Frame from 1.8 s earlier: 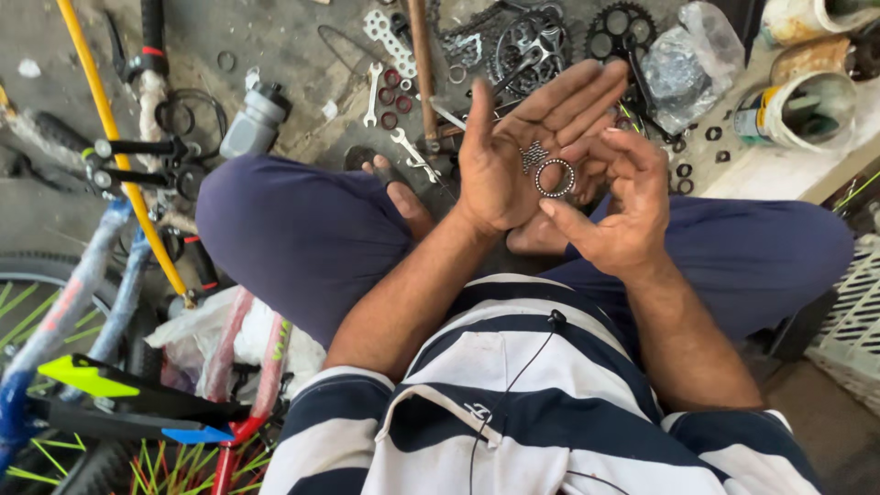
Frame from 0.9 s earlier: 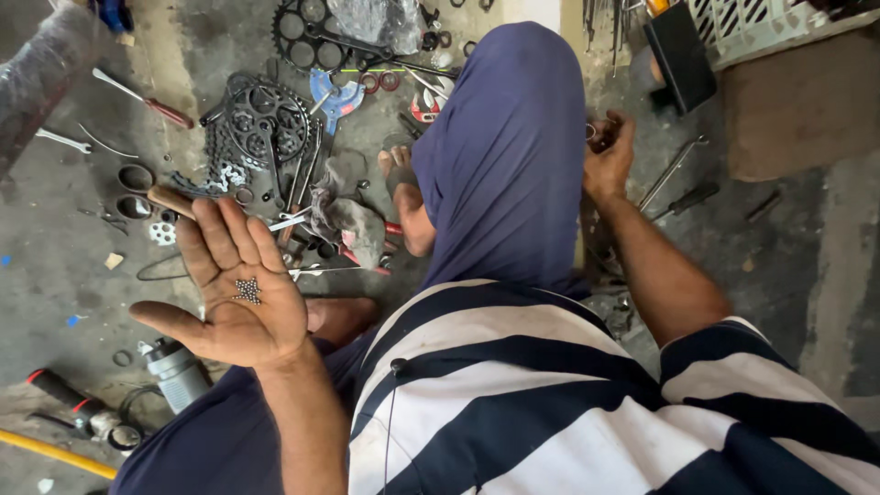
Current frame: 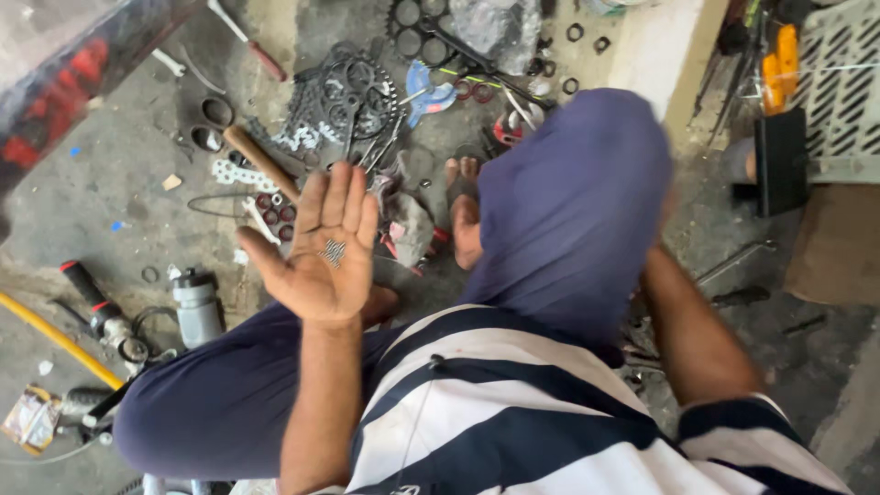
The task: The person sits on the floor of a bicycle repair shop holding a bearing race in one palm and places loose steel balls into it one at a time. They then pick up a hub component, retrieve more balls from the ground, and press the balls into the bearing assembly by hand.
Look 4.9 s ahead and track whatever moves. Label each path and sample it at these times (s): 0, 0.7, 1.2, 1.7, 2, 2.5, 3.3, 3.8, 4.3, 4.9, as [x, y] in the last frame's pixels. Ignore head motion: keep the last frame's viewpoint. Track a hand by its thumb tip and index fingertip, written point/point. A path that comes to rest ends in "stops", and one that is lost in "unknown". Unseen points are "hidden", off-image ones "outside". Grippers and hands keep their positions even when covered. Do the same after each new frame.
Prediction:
bunch of small steel balls: [333, 250] [311, 217] [304, 174] [232, 263] [195, 325] [115, 394] [87, 433] [84, 436] [99, 420] [97, 426]
pinkish metal bearing race ring: hidden hidden hidden hidden [337, 272] [140, 397] [129, 436] [124, 441] [116, 439] [120, 434]
left hand: [234, 236]/[319, 178] [205, 201]/[294, 147] [196, 159]/[295, 99] [94, 242]/[190, 164] [84, 308]/[145, 233] [10, 372]/[36, 323] outside/[4, 363] outside/[1, 368] outside/[22, 337] outside/[16, 345]
right hand: [616, 172]/[614, 156] [582, 70]/[601, 56] [567, 68]/[587, 52] [573, 61]/outside [361, 291]/[348, 219] [175, 408]/[120, 375] [158, 448]/[111, 435] [146, 458]/[109, 433] [152, 446]/[69, 420] [158, 447]/[73, 401]

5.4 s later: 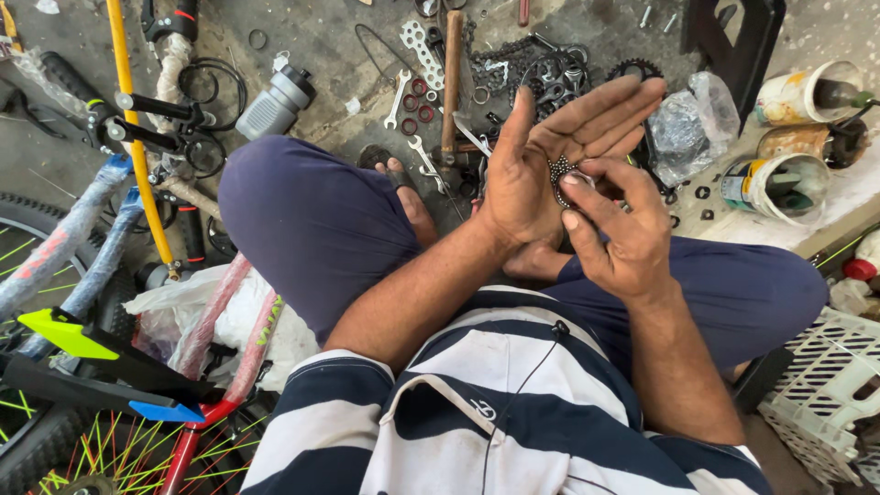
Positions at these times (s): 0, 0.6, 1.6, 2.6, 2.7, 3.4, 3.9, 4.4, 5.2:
left hand: [518, 93]/[624, 91] [517, 100]/[620, 99] [528, 103]/[628, 103] [532, 110]/[628, 114] [532, 110]/[627, 114] [529, 110]/[627, 113] [528, 104]/[633, 104] [531, 105]/[627, 109] unknown
right hand: [566, 211]/[570, 184] [564, 214]/[567, 185] [572, 218]/[630, 163] [573, 219]/[585, 186] [573, 219]/[585, 187] [570, 220]/[581, 187] [572, 223]/[628, 165] [581, 220]/[636, 171] [576, 217]/[583, 191]

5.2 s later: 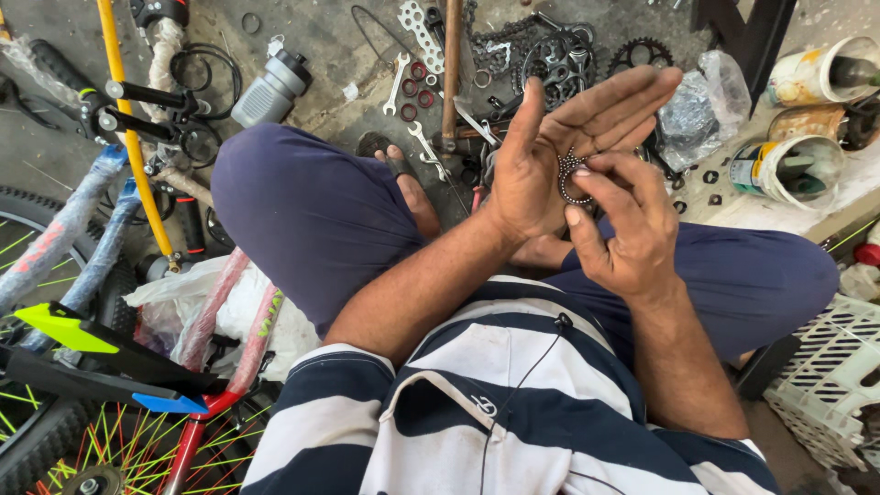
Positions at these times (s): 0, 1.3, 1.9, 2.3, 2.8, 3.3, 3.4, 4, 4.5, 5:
pinkish metal bearing race ring: [579, 186] [579, 183] [586, 180] [583, 184] [582, 181] [583, 181] [583, 179] [583, 176] [595, 178] [583, 178]
right hand: [570, 204]/[577, 175] [570, 213]/[633, 148] [582, 207]/[650, 150] [579, 204]/[605, 166] [577, 203]/[586, 170] [576, 203]/[586, 169] [574, 203]/[589, 167] [566, 206]/[604, 155] [587, 205]/[658, 142] [578, 200]/[615, 156]

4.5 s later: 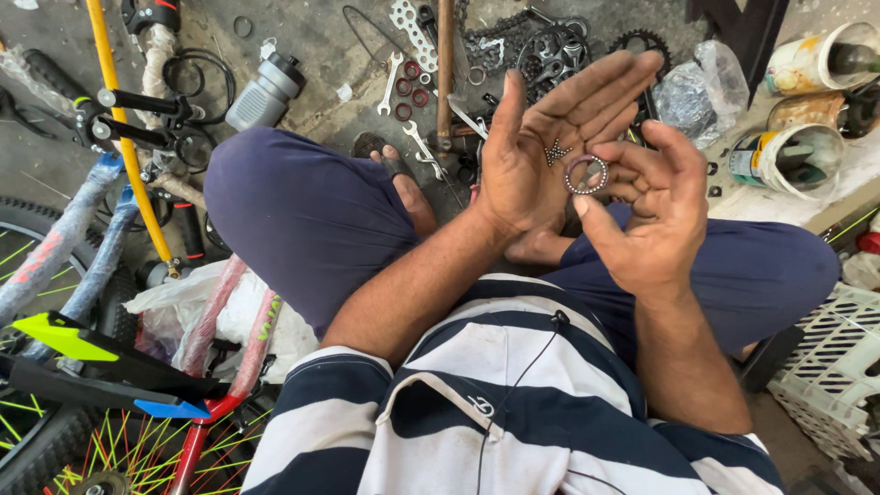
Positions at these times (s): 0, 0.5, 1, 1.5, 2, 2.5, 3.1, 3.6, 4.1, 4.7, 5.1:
bunch of small steel balls: [555, 151] [555, 157] [555, 156] [548, 161] [528, 140] [529, 145] [518, 168] [519, 166] [523, 170] stops
pinkish metal bearing race ring: [586, 175] [573, 175] [571, 177] [566, 176] [550, 137] [552, 143] [545, 185] [533, 180] [542, 190] stops
left hand: [508, 75]/[613, 77] [505, 82]/[612, 81] [509, 84]/[615, 84] [504, 79]/[620, 75] [468, 54]/[599, 46] [463, 67]/[593, 52] [453, 91]/[569, 73] [461, 101]/[568, 78] [460, 94]/[578, 80] [462, 102]/[573, 87] [462, 107]/[574, 90]
right hand: [578, 202]/[648, 135] [569, 198]/[604, 151] [566, 198]/[570, 168] [563, 201]/[570, 165] [534, 118]/[542, 70] [539, 126]/[571, 57] [536, 214]/[598, 134] [530, 208]/[582, 136] [534, 212]/[532, 185] [541, 215]/[595, 150] [538, 213]/[569, 173]

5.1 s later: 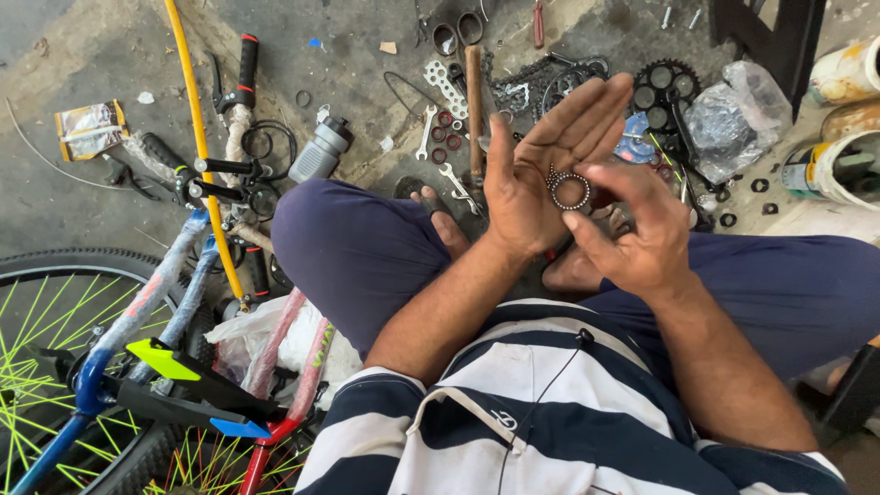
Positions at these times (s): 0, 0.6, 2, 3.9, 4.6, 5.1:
bunch of small steel balls: [553, 176] [558, 177] [597, 213] [542, 144] [499, 46] [501, 25]
pinkish metal bearing race ring: [571, 191] [573, 193] [608, 229] hidden hidden hidden
left hand: [491, 118]/[594, 94] [492, 117]/[599, 95] [533, 144]/[645, 126] [452, 70]/[542, 17] [401, 36]/outside [413, 4]/outside
right hand: [569, 211]/[595, 169] [571, 219]/[569, 189] [601, 252]/[652, 193] [695, 138]/[711, 107] [518, 89]/[519, 47] [514, 71]/[512, 49]

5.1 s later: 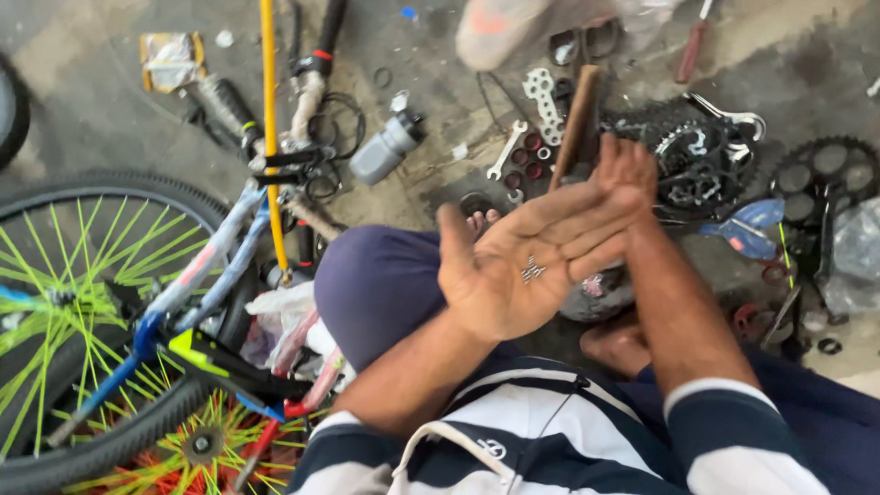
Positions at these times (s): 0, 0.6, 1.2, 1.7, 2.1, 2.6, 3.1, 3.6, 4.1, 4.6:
bunch of small steel balls: [531, 271] [465, 354] [468, 358] [468, 381] [462, 440] [461, 455] [481, 465] stops
dark red bearing race ring: hidden hidden hidden [574, 363] [512, 484] [496, 443] [511, 476] [512, 476] [511, 472] [503, 480]
left hand: [436, 212]/[589, 195] [359, 265]/[513, 264] [367, 281]/[506, 289] [365, 314]/[519, 302] [355, 355]/[507, 363] [367, 379]/[504, 394] [392, 369]/[535, 409] [398, 366]/[541, 403] [400, 367]/[537, 409] [398, 370]/[535, 408]
right hand: [594, 153]/[600, 126] [598, 288]/[639, 246] [627, 294]/[674, 269] [579, 390]/[632, 368] [512, 493]/outside [499, 455]/[539, 457] [507, 481]/[502, 475] [505, 480]/[499, 474] [505, 477]/[506, 467] [495, 486]/[508, 485]

